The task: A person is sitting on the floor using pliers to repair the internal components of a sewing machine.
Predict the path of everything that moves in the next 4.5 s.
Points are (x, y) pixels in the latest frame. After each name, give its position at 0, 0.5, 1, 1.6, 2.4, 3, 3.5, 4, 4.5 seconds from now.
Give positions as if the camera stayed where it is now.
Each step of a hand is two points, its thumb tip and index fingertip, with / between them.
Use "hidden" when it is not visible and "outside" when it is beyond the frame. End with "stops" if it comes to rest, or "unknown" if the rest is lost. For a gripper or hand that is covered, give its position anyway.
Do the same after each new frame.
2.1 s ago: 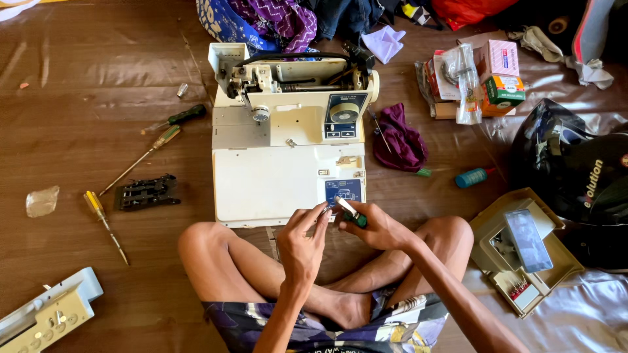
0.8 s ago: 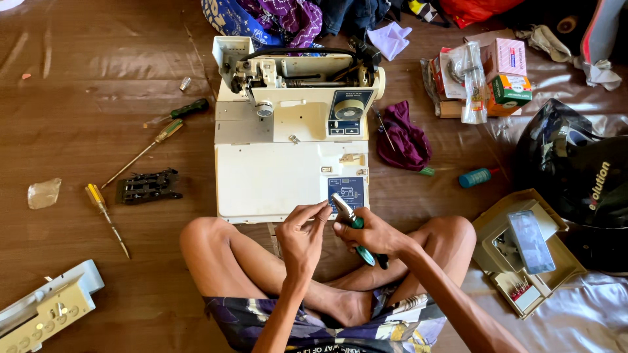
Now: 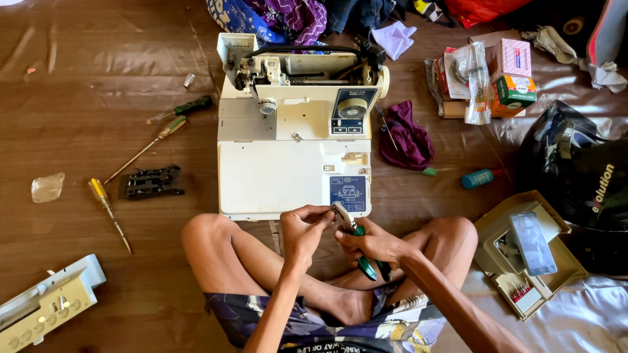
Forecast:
green-handled pliers: (355, 230) (354, 231) (361, 215) (363, 208) (353, 204) (356, 201) (360, 210) stops
small metal part: (333, 210) (330, 211) (333, 203) (337, 202) (328, 195) (324, 192) (325, 197) (328, 200) (330, 209)
left hand: (333, 213)/(331, 206) (327, 213)/(328, 208) (334, 208)/(330, 203) (342, 209)/(336, 202) (332, 200)/(328, 194) (324, 195)/(321, 184) (318, 200)/(324, 195) (325, 203)/(328, 199) (331, 215)/(334, 212)
right hand: (333, 232)/(343, 241) (333, 240)/(344, 240) (362, 221)/(352, 192) (376, 220)/(361, 183) (359, 219)/(355, 205) (369, 215)/(360, 198) (367, 215)/(353, 200) (374, 216)/(359, 200) (366, 198)/(364, 199)

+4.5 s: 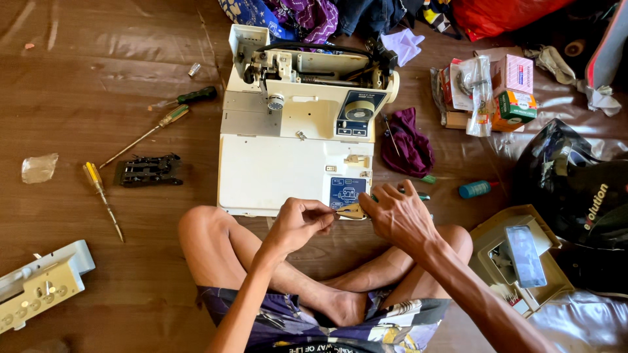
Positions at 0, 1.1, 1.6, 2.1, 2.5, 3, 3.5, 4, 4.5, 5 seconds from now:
green-handled pliers: (365, 210) (354, 216) (360, 213) (366, 208) (365, 214) (369, 204) (370, 205) (369, 207) stops
small metal part: (335, 212) (330, 194) (334, 193) (336, 199) (337, 201) (338, 204) stops
left hand: (335, 217)/(338, 215) (323, 195)/(333, 195) (334, 197)/(335, 187) (336, 202)/(335, 194) (333, 203)/(338, 199) (332, 203)/(336, 203) (334, 205)/(336, 205) (332, 205)/(336, 207) (331, 207)/(336, 206) (329, 210)/(335, 208)
right hand: (370, 203)/(368, 204) (341, 221)/(352, 228) (355, 215)/(358, 211) (345, 210)/(347, 199) (360, 216)/(346, 192) (380, 200)/(363, 190) (390, 207)/(360, 177) (380, 203)/(358, 186) (375, 204)/(364, 194) (369, 204)/(371, 202)

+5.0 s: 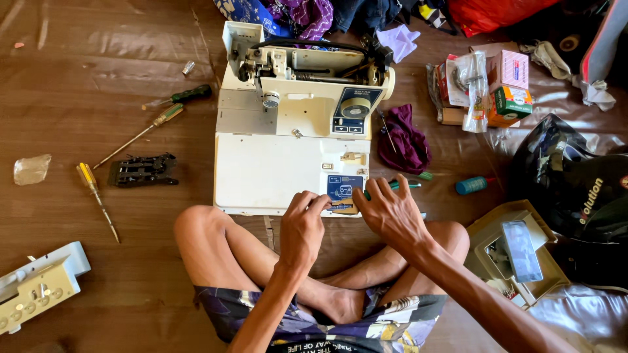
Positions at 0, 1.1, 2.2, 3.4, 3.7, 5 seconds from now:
green-handled pliers: (361, 205) (368, 200) (363, 184) stops
small metal part: (330, 204) (331, 197) (333, 185) stops
left hand: (323, 206)/(329, 205) (323, 200)/(332, 194) (326, 188)/(333, 185) stops
right hand: (363, 200)/(365, 198) (390, 204)/(356, 173) (381, 182)/(352, 164) (379, 186)/(354, 163) (378, 184)/(358, 168) (376, 185)/(361, 172)

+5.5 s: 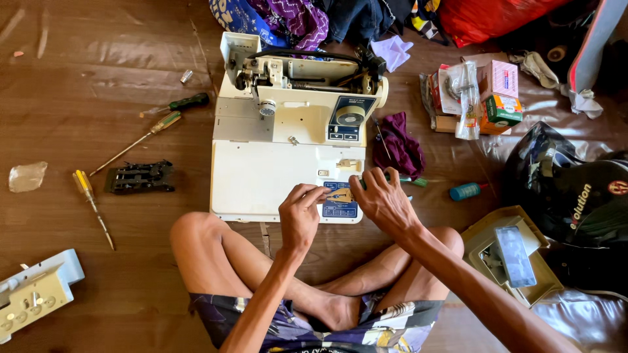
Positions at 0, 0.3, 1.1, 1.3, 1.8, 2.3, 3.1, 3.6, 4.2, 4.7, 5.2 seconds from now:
green-handled pliers: (356, 194) (357, 196) (341, 209) (342, 205) (332, 204) (337, 208) (336, 206) (335, 205) stops
small metal part: (328, 193) (325, 183) (320, 185) (317, 183) (316, 185) (316, 193) (313, 192) (312, 189) stops
left hand: (317, 193)/(331, 190) (314, 190)/(324, 182) (315, 185)/(317, 180) (312, 182)/(315, 178) (317, 182)/(317, 181) (317, 191)/(317, 191) (312, 189)/(314, 190) (310, 188)/(312, 189) (309, 188)/(311, 189) (310, 187)/(314, 187) (311, 182)/(313, 182)
right hand: (362, 191)/(356, 185) (366, 203)/(348, 185) (331, 201)/(331, 207) (333, 204)/(331, 205) (329, 216)/(331, 213) (337, 219)/(337, 203) (335, 216)/(335, 216) (329, 217)/(335, 212) (327, 215)/(336, 214) (330, 215)/(339, 219) (328, 211)/(337, 209)

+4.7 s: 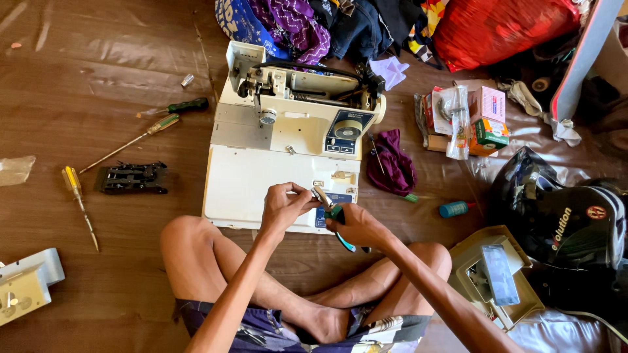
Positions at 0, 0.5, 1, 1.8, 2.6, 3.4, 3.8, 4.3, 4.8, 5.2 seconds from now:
right hand: (328, 222)/(336, 227) (327, 218)/(335, 217) (331, 215)/(338, 216) (334, 217)/(336, 209) (330, 217)/(337, 219) stops

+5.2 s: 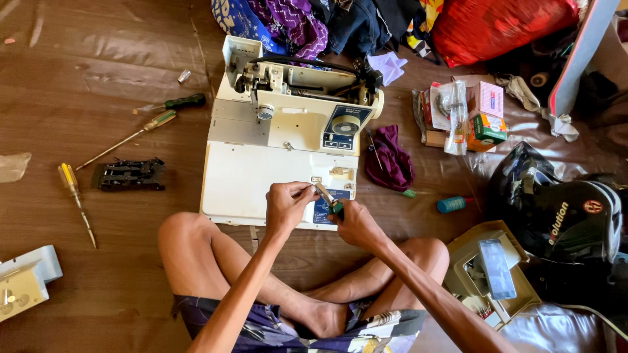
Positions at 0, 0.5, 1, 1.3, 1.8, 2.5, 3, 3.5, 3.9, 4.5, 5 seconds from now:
green-handled pliers: (335, 205) (332, 204) (344, 205) (344, 207) (346, 208) (347, 198) (356, 196) (357, 195) (342, 213) (341, 210) (340, 216)
small metal part: (316, 188) (314, 188) (315, 186) (312, 186) (310, 186) (316, 192) (328, 198) (330, 201) (324, 192) (318, 192) (320, 198)
left hand: (315, 189)/(317, 185) (311, 186)/(315, 183) (316, 186)/(319, 182) (310, 182)/(319, 181) (307, 183)/(314, 185) (317, 196)/(320, 186) (326, 205)/(327, 198) (330, 204)/(332, 201) (321, 189)/(324, 190) (319, 188)/(326, 195) (321, 204)/(325, 197)
right hand: (330, 216)/(337, 215) (328, 215)/(336, 217) (328, 209)/(331, 214) (328, 209)/(332, 215) (333, 205)/(331, 216) (321, 206)/(331, 195) (333, 201)/(341, 188) (337, 200)/(342, 192) (329, 221)/(335, 215) (333, 217)/(335, 204) (328, 224)/(334, 218)

